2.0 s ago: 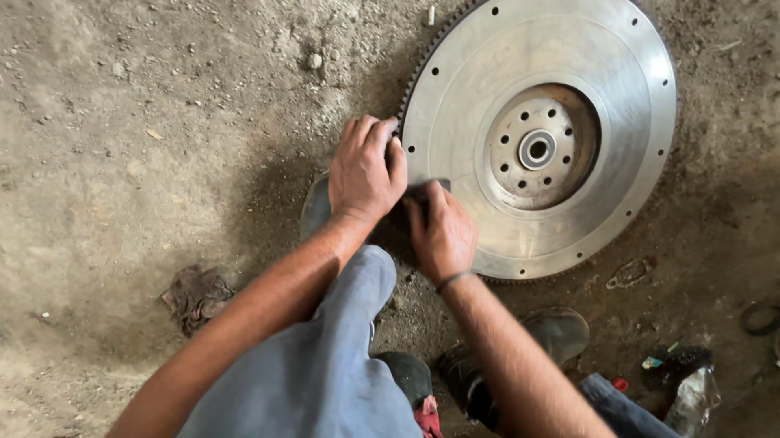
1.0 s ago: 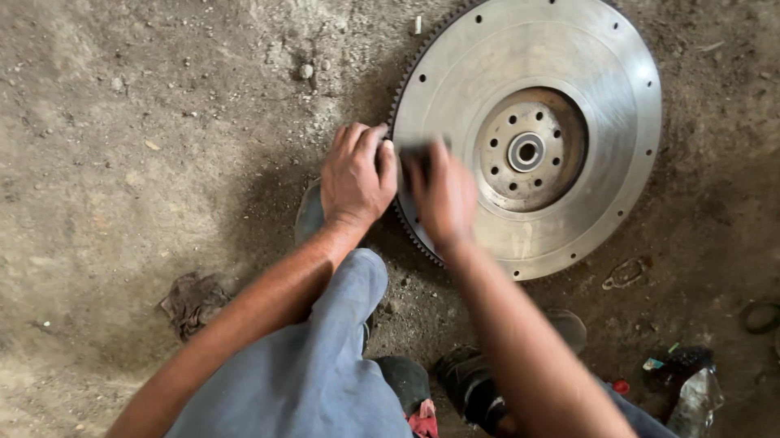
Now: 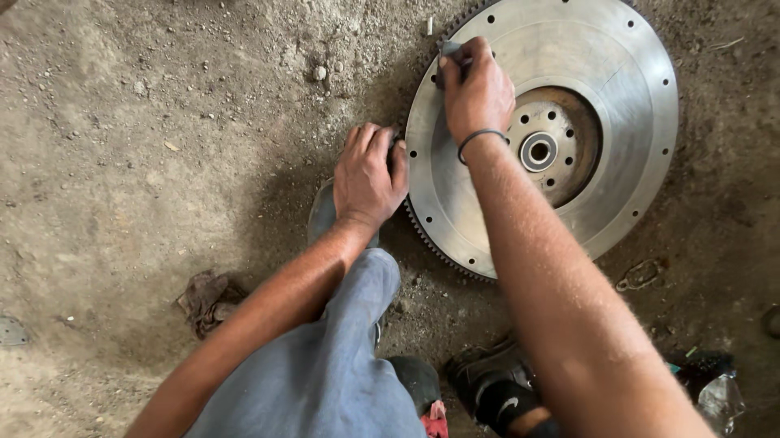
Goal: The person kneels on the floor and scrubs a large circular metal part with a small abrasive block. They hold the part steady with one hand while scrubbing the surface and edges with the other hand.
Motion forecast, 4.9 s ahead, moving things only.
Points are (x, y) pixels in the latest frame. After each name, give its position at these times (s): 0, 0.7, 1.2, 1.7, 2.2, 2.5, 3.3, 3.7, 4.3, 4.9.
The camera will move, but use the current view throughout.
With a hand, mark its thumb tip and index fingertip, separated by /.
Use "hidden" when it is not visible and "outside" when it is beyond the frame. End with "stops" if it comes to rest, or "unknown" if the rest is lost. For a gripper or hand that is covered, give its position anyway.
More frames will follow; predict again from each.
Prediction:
small dark gray abrasive block: (452, 54) (460, 74) (466, 33) (484, 41) (466, 119) (455, 163) (471, 155) (487, 201) (502, 202) (503, 185)
left hand: (400, 143)/(392, 132) (401, 147)/(393, 136) (403, 144)/(392, 138) (406, 140)/(396, 127) (409, 137)/(398, 122) (410, 139)/(398, 122) (411, 138)/(398, 122) stops
right hand: (444, 59)/(461, 57) (446, 72)/(467, 61) (452, 39)/(471, 34) (467, 49)/(484, 47) (454, 119)/(471, 119) (447, 168)/(468, 161) (460, 157)/(477, 155) (473, 201)/(486, 196) (489, 207)/(505, 203) (491, 190)/(503, 187)

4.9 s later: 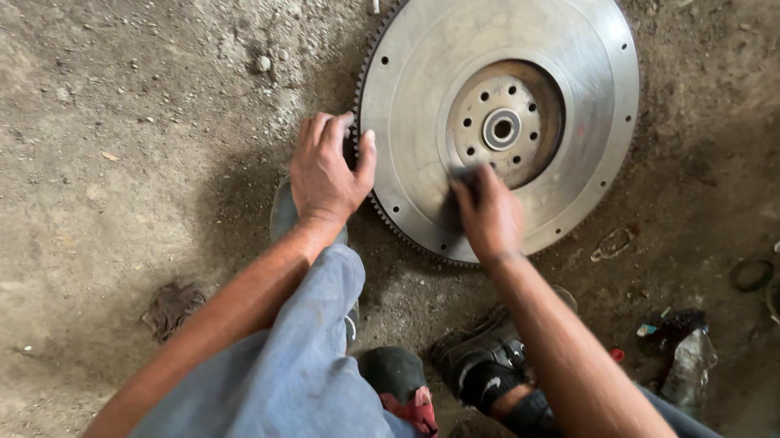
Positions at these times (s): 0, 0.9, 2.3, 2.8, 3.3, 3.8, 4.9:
small dark gray abrasive block: (466, 175) (452, 153) (398, 157) (388, 162) (383, 164) (378, 119) (418, 16)
left hand: (368, 134)/(349, 119) (369, 136)/(351, 119) (346, 144)/(344, 120) (347, 146)/(346, 122) (346, 144)/(347, 123) (346, 144)/(344, 127) (341, 130)/(339, 127)
right hand: (453, 181)/(467, 176) (442, 161)/(460, 157) (391, 169)/(405, 158) (376, 172)/(386, 160) (373, 177)/(380, 166) (369, 129)/(378, 121) (411, 24)/(427, 19)

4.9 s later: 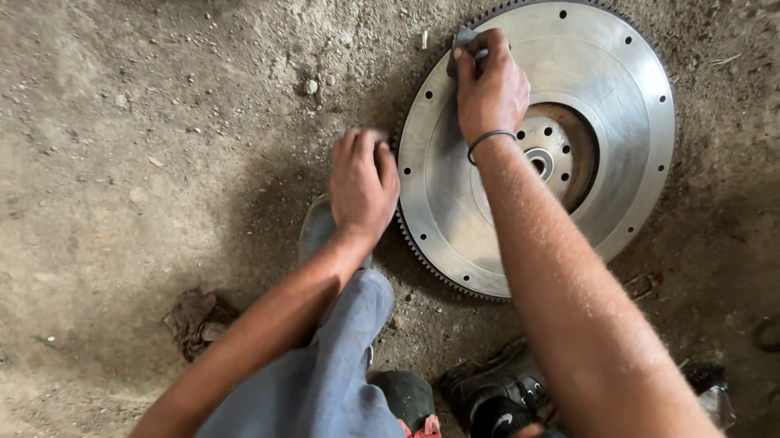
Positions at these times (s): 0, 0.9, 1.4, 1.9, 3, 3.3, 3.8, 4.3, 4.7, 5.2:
small dark gray abrasive block: (469, 44) (463, 47) (423, 117) (435, 224) (417, 179) (462, 59) (434, 95) (425, 125) (420, 191) (426, 178)
left hand: (383, 147)/(380, 143) (403, 94)/(402, 89) (380, 166)/(376, 158) (388, 200)/(382, 198) (388, 186)/(380, 179) (389, 185)/(379, 170) (392, 188)/(383, 157) (384, 184)/(384, 155) (388, 178)/(384, 147) (388, 176)/(386, 146)
right hand: (461, 51)/(478, 47) (454, 54)/(470, 49) (413, 131)/(426, 121) (425, 238)/(432, 231) (408, 187)/(420, 178) (446, 68)/(464, 65) (422, 99)/(439, 97) (414, 129)/(427, 124) (410, 202)/(418, 192) (412, 181)/(423, 171)

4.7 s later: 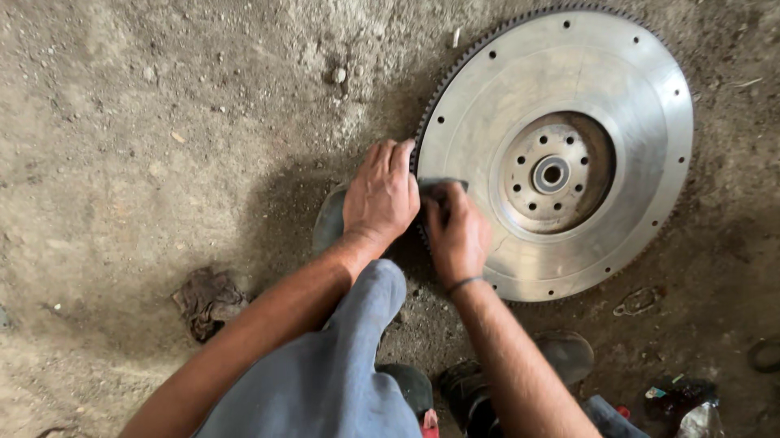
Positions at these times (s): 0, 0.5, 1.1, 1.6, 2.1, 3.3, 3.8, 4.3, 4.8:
large steel flywheel with toothed rim: (553, 156) (555, 155) (555, 155) (555, 156) (556, 156) (554, 156) (549, 164) (552, 168) (545, 169)
small dark gray abrasive block: (439, 187) (446, 176) (439, 179) (439, 197) (438, 201) (449, 224) (479, 211) (469, 184) (489, 190)
left hand: (408, 172)/(407, 141) (408, 170)/(409, 141) (406, 168)/(407, 139) (408, 166)/(407, 137) (406, 169)/(408, 139) (404, 165)/(407, 133) (405, 161)/(410, 134) (407, 157)/(412, 135) (413, 157)/(410, 136)
right hand: (427, 198)/(436, 189) (432, 177)/(443, 168) (428, 187)/(438, 180) (426, 207)/(440, 200) (427, 207)/(438, 200) (432, 228)/(445, 223) (466, 223)/(474, 212) (455, 198)/(467, 191) (481, 198)/(499, 193)

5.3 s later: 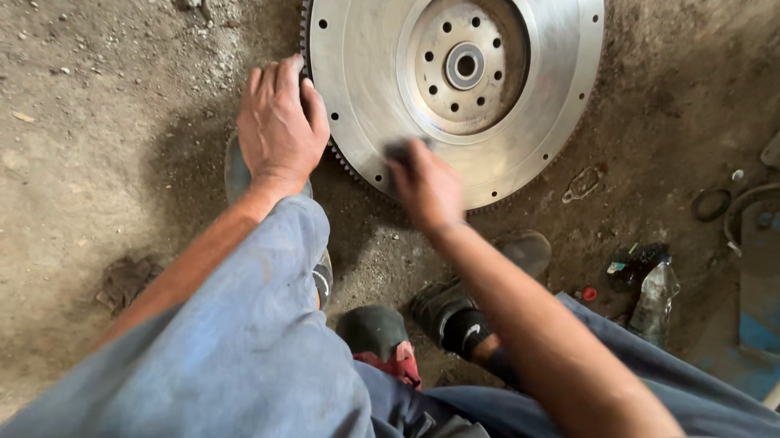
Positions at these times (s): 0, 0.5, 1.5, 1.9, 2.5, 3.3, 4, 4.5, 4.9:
small dark gray abrasive block: (401, 150) (423, 186) (368, 148) (330, 66) (332, 53) (352, 134) (347, 110) (365, 145) outside
left hand: (305, 83)/(299, 62) (304, 88)/(298, 61) (305, 96)/(299, 61) (305, 96)/(298, 54) (297, 80)/(292, 61) (299, 88)/(300, 72) (300, 89)/(300, 71) (296, 86)/(298, 68) (300, 89)/(292, 87)
right hand: (390, 169)/(399, 155) (418, 203)/(422, 186) (360, 164)/(369, 151) (327, 87)/(338, 74) (328, 70)/(338, 54) (341, 147)/(349, 136) (343, 121)/(349, 113) (352, 156)/(362, 146) outside

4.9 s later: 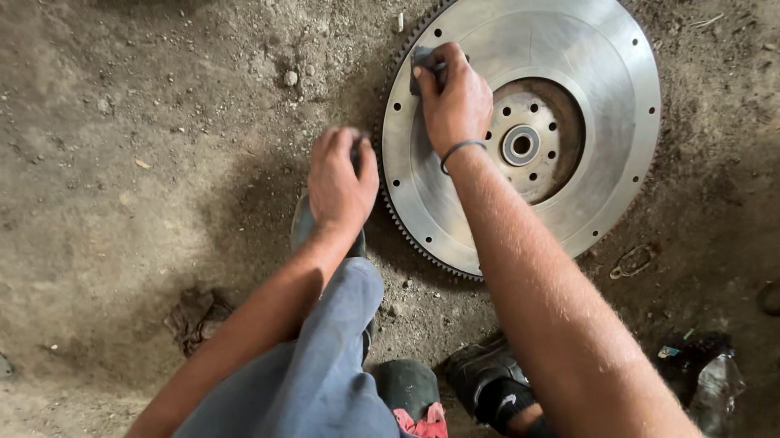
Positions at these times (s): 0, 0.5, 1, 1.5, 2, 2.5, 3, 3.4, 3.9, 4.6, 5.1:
large steel flywheel with toothed rim: (520, 133) (519, 128) (520, 132) (524, 131) (521, 132) (524, 133) (526, 131) (527, 124) (533, 128) (527, 141) (526, 151)
small dark gray abrasive block: (429, 61) (412, 90) (409, 80) (398, 130) (431, 202) (406, 151) (412, 99) (415, 100) (403, 123) (406, 98) (401, 104)
left hand: (366, 144)/(359, 142) (384, 90)/(380, 81) (384, 92)/(375, 87) (379, 146)/(366, 138) (371, 166)/(365, 160) (371, 169)/(374, 138) (371, 173)/(369, 150) (371, 170)/(372, 140) (365, 161)/(370, 126) (374, 143)/(366, 122) (366, 134)/(358, 129)
right hand: (417, 70)/(432, 64) (402, 101)/(414, 93) (399, 91)/(412, 82) (394, 146)/(400, 135) (420, 219)/(430, 210) (402, 159)/(414, 152) (402, 109)/(413, 100) (406, 109)/(420, 104) (393, 128)/(403, 120) (396, 107)/(411, 98) (391, 118)/(405, 111)

